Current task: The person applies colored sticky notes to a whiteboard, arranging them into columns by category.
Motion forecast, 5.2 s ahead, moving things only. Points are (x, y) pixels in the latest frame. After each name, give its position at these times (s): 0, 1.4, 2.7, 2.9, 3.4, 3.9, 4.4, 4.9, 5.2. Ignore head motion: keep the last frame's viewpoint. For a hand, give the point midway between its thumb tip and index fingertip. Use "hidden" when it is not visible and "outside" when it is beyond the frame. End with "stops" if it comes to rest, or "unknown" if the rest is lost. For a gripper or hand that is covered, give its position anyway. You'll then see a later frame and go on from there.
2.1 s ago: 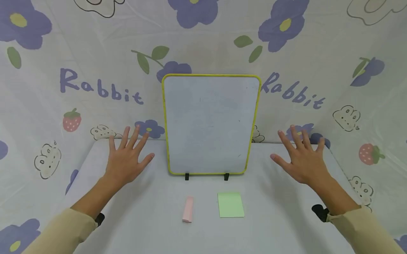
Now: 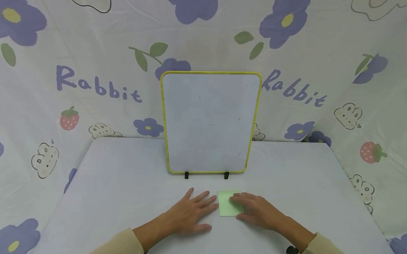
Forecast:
green square sticky note: (229, 204) (229, 202) (230, 201) (229, 201) (230, 199) (230, 195) (230, 193) (230, 192) (229, 188)
right hand: (235, 201) (237, 201) (237, 201) (236, 200) (236, 195) (238, 189) (238, 188) (239, 185) (240, 180)

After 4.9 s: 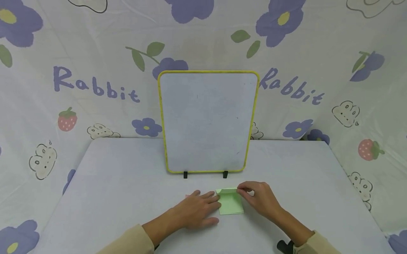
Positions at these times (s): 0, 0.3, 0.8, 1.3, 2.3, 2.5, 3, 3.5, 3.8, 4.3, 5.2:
green square sticky note: (228, 190) (228, 187) (229, 158) (231, 125) (228, 101) (228, 103) stops
left hand: (222, 204) (222, 205) (222, 205) (222, 205) (221, 204) (221, 204) (219, 163) (213, 106) stops
right hand: (237, 184) (238, 179) (241, 161) (242, 134) (238, 113) (237, 114) (237, 114) (236, 114) (236, 114) (234, 113) (224, 109)

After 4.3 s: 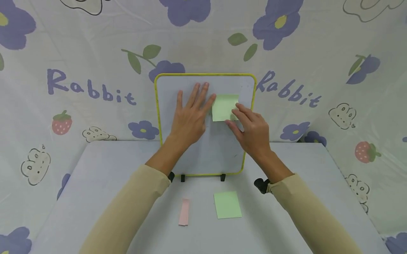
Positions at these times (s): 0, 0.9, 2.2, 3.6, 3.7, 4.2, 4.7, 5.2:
left hand: (210, 107) (211, 107) (218, 111) (215, 112) (216, 112) (216, 113) (213, 127) (212, 175)
right hand: (231, 116) (221, 112) (224, 112) (231, 113) (231, 113) (230, 115) (235, 130) (234, 170)

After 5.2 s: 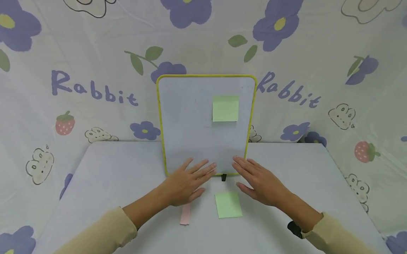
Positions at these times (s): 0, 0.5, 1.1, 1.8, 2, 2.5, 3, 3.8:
left hand: (213, 175) (215, 197) (217, 202) unknown
right hand: (235, 170) (233, 198) (235, 202) (234, 203) (234, 203) (235, 203) (236, 203) (238, 193)

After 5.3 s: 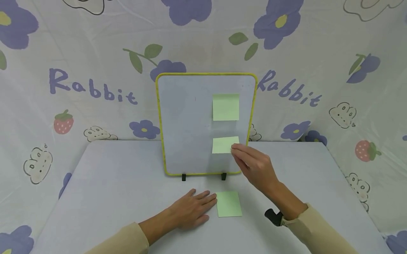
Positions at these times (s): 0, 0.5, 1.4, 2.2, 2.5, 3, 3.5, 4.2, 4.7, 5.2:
green square sticky note: (225, 145) (223, 136) stops
right hand: (233, 151) (231, 143) (231, 146) (230, 147) (227, 145) (222, 141) (228, 141) (233, 142) (230, 143) (230, 144)

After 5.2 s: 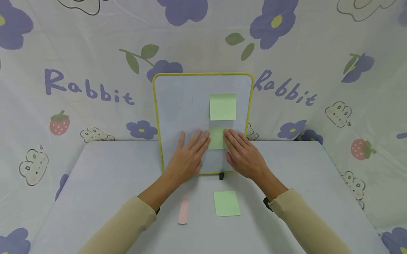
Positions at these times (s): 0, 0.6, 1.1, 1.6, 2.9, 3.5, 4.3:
left hand: (208, 146) (186, 177) (178, 201) (181, 205) unknown
right hand: (227, 144) (208, 174) (195, 201) (189, 212) (190, 209) (189, 209) (190, 204)

